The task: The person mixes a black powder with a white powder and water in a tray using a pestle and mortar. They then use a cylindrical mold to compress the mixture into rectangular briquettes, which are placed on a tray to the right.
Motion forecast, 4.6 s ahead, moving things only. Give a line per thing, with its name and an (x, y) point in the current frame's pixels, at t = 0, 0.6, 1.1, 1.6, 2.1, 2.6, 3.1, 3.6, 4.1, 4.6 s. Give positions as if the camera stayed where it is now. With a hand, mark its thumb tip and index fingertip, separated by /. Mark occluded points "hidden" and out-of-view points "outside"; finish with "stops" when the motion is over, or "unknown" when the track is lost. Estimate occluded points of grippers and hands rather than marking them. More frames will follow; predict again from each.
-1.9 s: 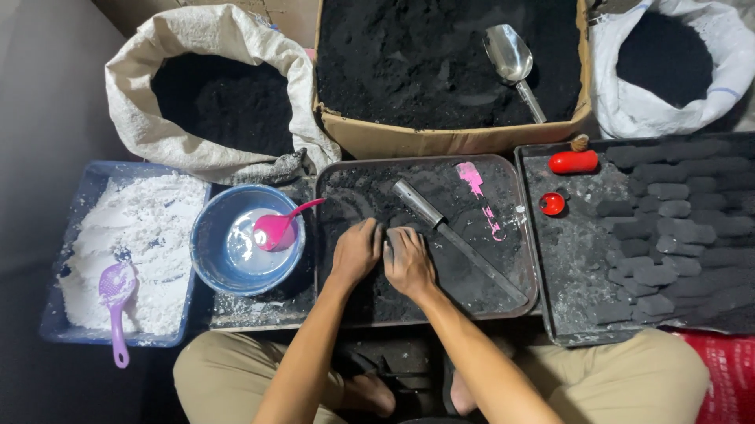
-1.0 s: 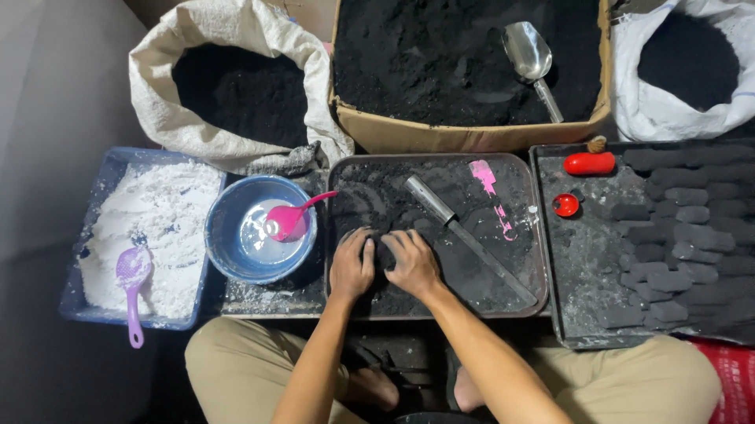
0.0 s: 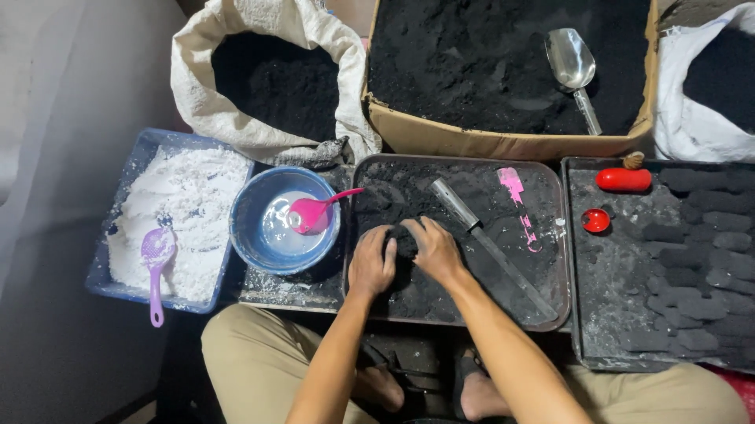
short metal tube mold: (455, 204) (455, 204) (455, 204) (455, 204) (455, 204) (455, 204) (455, 204) (493, 182) (501, 241) (496, 244)
long dark gray tamping rod: (511, 270) (511, 270) (511, 270) (511, 270) (511, 270) (511, 270) (499, 257) (531, 249) (613, 238) (598, 240)
left hand: (392, 239)/(394, 228) (393, 241)/(392, 227) (403, 247)/(394, 236) (397, 243)/(393, 231) (395, 245)/(393, 230) (396, 247)/(393, 230) (398, 246)/(393, 229) (397, 245)/(394, 227) (492, 252)/(496, 219) (497, 255)/(498, 231)
right hand: (419, 251)/(403, 223) (414, 269)/(428, 216) (404, 259)/(395, 228) (427, 246)/(417, 219) (420, 237)/(412, 215) (406, 252)/(409, 218) (486, 257)/(499, 244) (524, 249)/(529, 236) (577, 233)/(572, 234) (552, 244)/(556, 257)

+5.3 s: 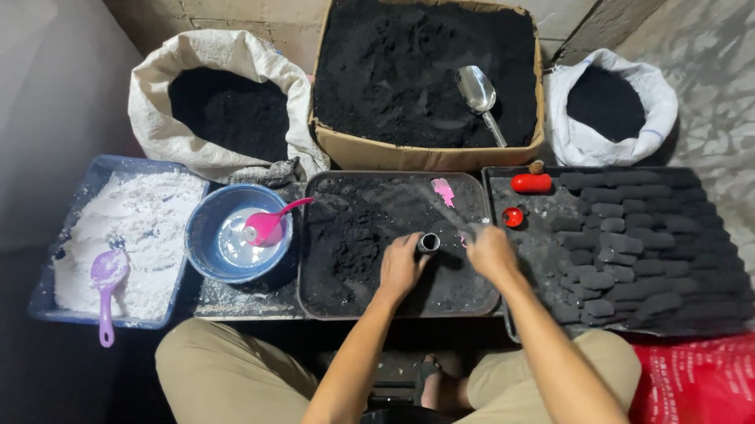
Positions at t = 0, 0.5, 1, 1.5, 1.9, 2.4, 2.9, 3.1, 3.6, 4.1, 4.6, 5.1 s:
short metal tube mold: (427, 246) (413, 251) (412, 252) (411, 252) (406, 250) (409, 253) (407, 254) (410, 254) (410, 251) (421, 251) (410, 251) (407, 249)
long dark gray tamping rod: (466, 231) (440, 238) (444, 245) stops
left hand: (428, 257)/(424, 236) (414, 265)/(410, 243) (394, 275)/(365, 222) (368, 264)/(367, 241) (400, 249)/(396, 229) (420, 261)/(419, 232) (418, 261)/(422, 238) (416, 257)/(419, 245) (390, 271)/(379, 226) (391, 262)/(394, 249) (373, 276)/(361, 236) (387, 258)/(388, 231)
right hand: (465, 239)/(472, 236) (437, 251)/(445, 236) (401, 260)/(414, 246) (400, 261)/(414, 247) (403, 269)/(412, 249) (402, 263)/(412, 255) (404, 260)/(411, 252) (401, 256)/(415, 247) (397, 260)/(413, 248) (404, 255)/(422, 248) (399, 262)/(411, 253) (403, 263)/(411, 252)

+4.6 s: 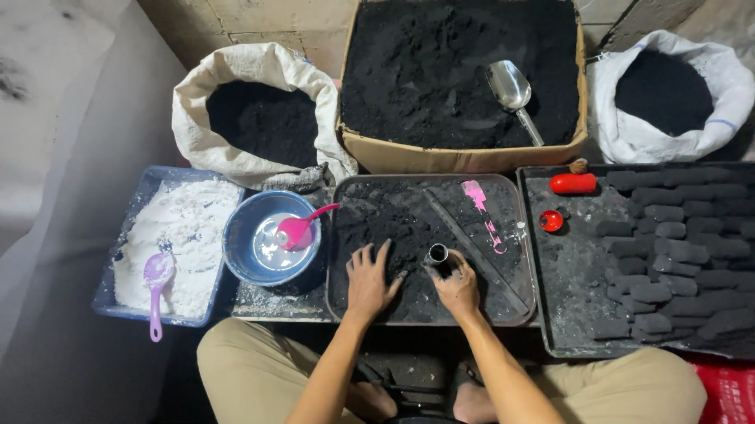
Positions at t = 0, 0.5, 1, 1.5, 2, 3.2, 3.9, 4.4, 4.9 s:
short metal tube mold: (438, 257) (435, 255) (438, 259) (439, 259) (437, 256) (440, 255) (440, 260) (440, 257) (454, 251)
left hand: (400, 281)/(388, 240) (414, 263)/(415, 236) (436, 270)/(437, 240) (439, 268)/(444, 241) (448, 261)/(447, 232) (411, 257)/(414, 233) (425, 254)/(441, 238) (407, 263)/(412, 234) (411, 261)/(415, 252)
right hand: (426, 268)/(439, 259) (431, 269)/(440, 258) (427, 264)/(437, 257) (427, 272)/(439, 258) (426, 271)/(438, 256) (433, 266)/(442, 253) (429, 275)/(443, 253) (428, 265)/(442, 252) (437, 256)/(451, 250)

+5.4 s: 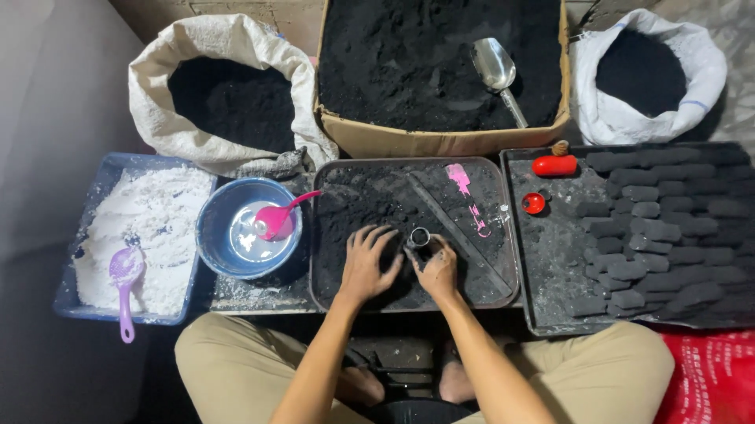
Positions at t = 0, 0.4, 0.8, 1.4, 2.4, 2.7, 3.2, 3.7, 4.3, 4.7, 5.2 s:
long dark gray tamping rod: (460, 234) (460, 234) (457, 233) (461, 247) (486, 187) (461, 201) (462, 221) (435, 205) (442, 216) (448, 208) (464, 209)
left hand: (400, 259)/(398, 231) (414, 254)/(409, 230) (408, 259)/(407, 237) (411, 258)/(404, 239) (410, 258)/(402, 241) (411, 258)/(402, 243) (409, 257)/(409, 233) (408, 259)/(407, 237) (407, 259)/(405, 237) (407, 258)/(405, 238) (429, 244)/(421, 244)
right hand: (404, 251)/(420, 237) (433, 261)/(427, 235) (461, 250)/(459, 220) (446, 260)/(444, 234) (461, 163)/(455, 194) (431, 183)/(430, 217) (433, 201)/(431, 233) (397, 195)/(414, 231) (410, 201)/(418, 235) (419, 192)/(426, 227) (432, 193)/(435, 226)

